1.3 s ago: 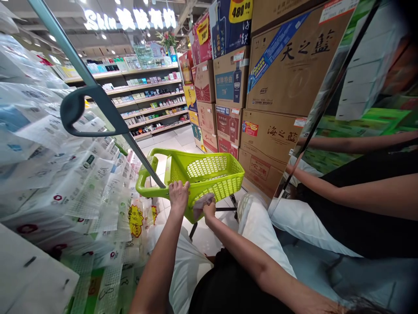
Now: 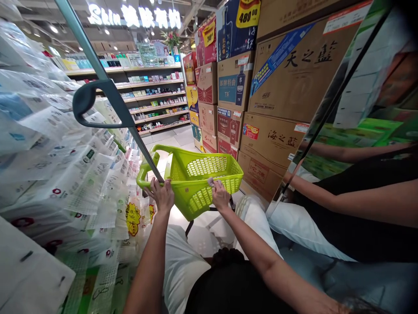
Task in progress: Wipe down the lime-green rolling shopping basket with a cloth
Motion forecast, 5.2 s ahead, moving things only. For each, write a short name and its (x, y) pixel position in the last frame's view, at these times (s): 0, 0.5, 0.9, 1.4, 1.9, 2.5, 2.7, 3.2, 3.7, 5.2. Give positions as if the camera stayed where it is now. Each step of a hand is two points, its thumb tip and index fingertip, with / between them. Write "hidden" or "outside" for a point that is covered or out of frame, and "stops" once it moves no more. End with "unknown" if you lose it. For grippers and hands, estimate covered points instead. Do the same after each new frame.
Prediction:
small greyish-pink cloth: (212, 183) (192, 187) (205, 185) (235, 180) (207, 179) (234, 174) (212, 179) (233, 176) (233, 175) (197, 183)
left hand: (167, 182)/(172, 181) (166, 183)/(172, 182) (168, 182)/(173, 182) (168, 183)/(171, 182) (172, 184)/(171, 183) (174, 184)/(172, 183) (173, 184)/(171, 183) (175, 183)/(173, 182) (174, 184)/(173, 184) (181, 184)/(169, 174)
right hand: (214, 188)/(213, 183) (200, 194)/(194, 187) (205, 191)/(205, 185) (238, 184)/(237, 179) (207, 185)/(206, 180) (233, 178)/(232, 178) (216, 183)/(215, 181) (233, 177)/(233, 179) (235, 177)/(234, 179) (198, 180)/(198, 180)

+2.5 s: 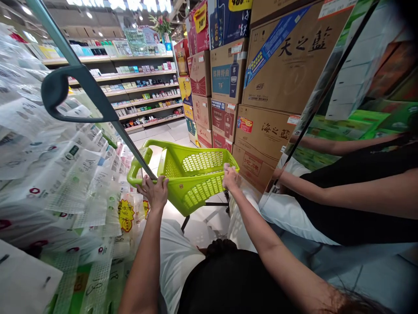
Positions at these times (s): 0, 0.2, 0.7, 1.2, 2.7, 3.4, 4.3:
small greyish-pink cloth: (227, 168) (205, 174) (226, 170) (225, 169) (189, 178) (178, 183) (194, 172)
left hand: (166, 179)/(164, 179) (165, 180)/(163, 179) (167, 179)/(164, 178) (166, 180)/(165, 180) (173, 179)/(160, 170) stops
right hand: (226, 172)/(225, 172) (209, 177)/(208, 175) (226, 171)/(226, 173) (227, 171)/(227, 173) (190, 175)/(190, 175) (179, 179)/(180, 179) (197, 178)/(194, 172)

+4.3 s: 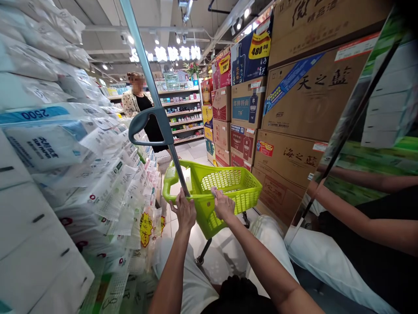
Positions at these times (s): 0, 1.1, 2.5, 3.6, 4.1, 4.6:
small greyish-pink cloth: (214, 192) (224, 196) (243, 195) (198, 209) (203, 206) (215, 210)
left hand: (189, 199)/(182, 189) (195, 200)/(187, 190) (195, 200)/(186, 190) (178, 203)/(188, 194) (174, 201)/(187, 197) (180, 203)/(192, 195)
right hand: (216, 199)/(214, 192) (228, 199)/(226, 195) (245, 196)/(243, 196) (197, 197)/(196, 190) (204, 201)/(203, 190) (219, 217)/(217, 212)

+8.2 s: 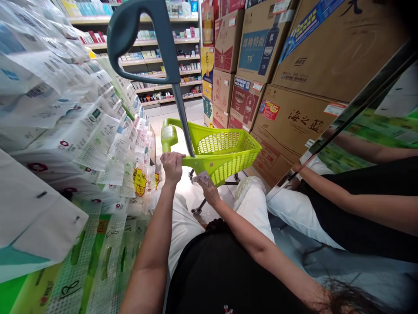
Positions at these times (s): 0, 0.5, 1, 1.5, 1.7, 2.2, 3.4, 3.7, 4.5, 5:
small greyish-pink cloth: (201, 179) (199, 175) (201, 176) (206, 176) (201, 174) (200, 171) (199, 174) (197, 173) (200, 173) (201, 168)
left hand: (180, 154)/(186, 159) (182, 153)/(188, 158) (183, 153)/(189, 158) (183, 154)/(188, 159) (182, 154)/(189, 159) (180, 155)/(188, 158) (170, 157)/(183, 157) (170, 158)/(184, 157) (172, 156)/(185, 154) (174, 156)/(184, 152)
right hand: (205, 183)/(196, 178) (203, 179)/(197, 174) (204, 179)/(197, 174) (205, 181)/(199, 175) (203, 180)/(198, 175) (201, 175)/(198, 170) (201, 178)/(198, 173) (200, 177)/(194, 173) (206, 181)/(199, 176) (205, 174)/(200, 169)

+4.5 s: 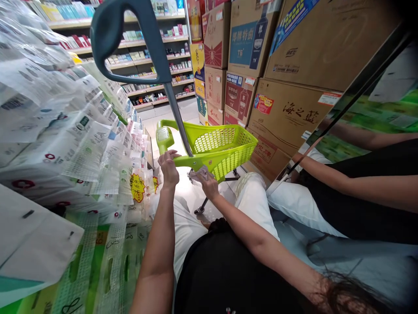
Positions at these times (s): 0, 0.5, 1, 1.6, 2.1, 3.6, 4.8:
lime-green rolling shopping basket: (209, 150) (209, 149) (208, 152) (206, 151) (207, 149) (201, 151) (191, 150)
small greyish-pink cloth: (199, 174) (199, 170) (201, 155) (187, 150) (198, 150) (191, 152) (179, 123)
left hand: (168, 161)/(181, 157) (169, 162)/(180, 155) (174, 158)/(180, 158) (160, 154)/(170, 157) (170, 158)/(179, 158) (166, 150)/(149, 149) (146, 145)/(134, 139)
right hand: (205, 182)/(198, 178) (203, 176)/(199, 171) (206, 159)/(201, 152) (189, 150)/(187, 149) (198, 146)/(199, 148) (196, 158)/(194, 162) (179, 125)/(178, 128)

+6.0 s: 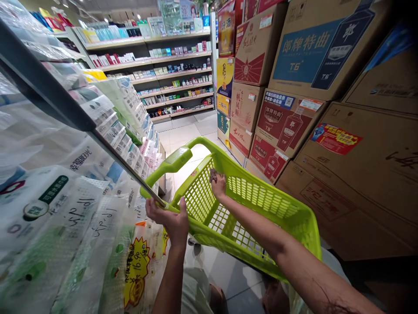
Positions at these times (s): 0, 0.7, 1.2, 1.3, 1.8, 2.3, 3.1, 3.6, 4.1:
lime-green rolling shopping basket: (232, 209) (230, 207) (233, 206) (233, 206) (236, 205) (238, 207) (243, 210) (246, 210) (243, 207)
small greyish-pink cloth: (214, 175) (206, 171) (204, 174) (204, 175) (202, 185) (203, 191) (204, 203) (215, 203) hidden
left hand: (181, 203)/(157, 198) (177, 204)/(158, 191) (181, 204)/(160, 191) (182, 203)/(161, 191) (184, 201)/(165, 190) unknown

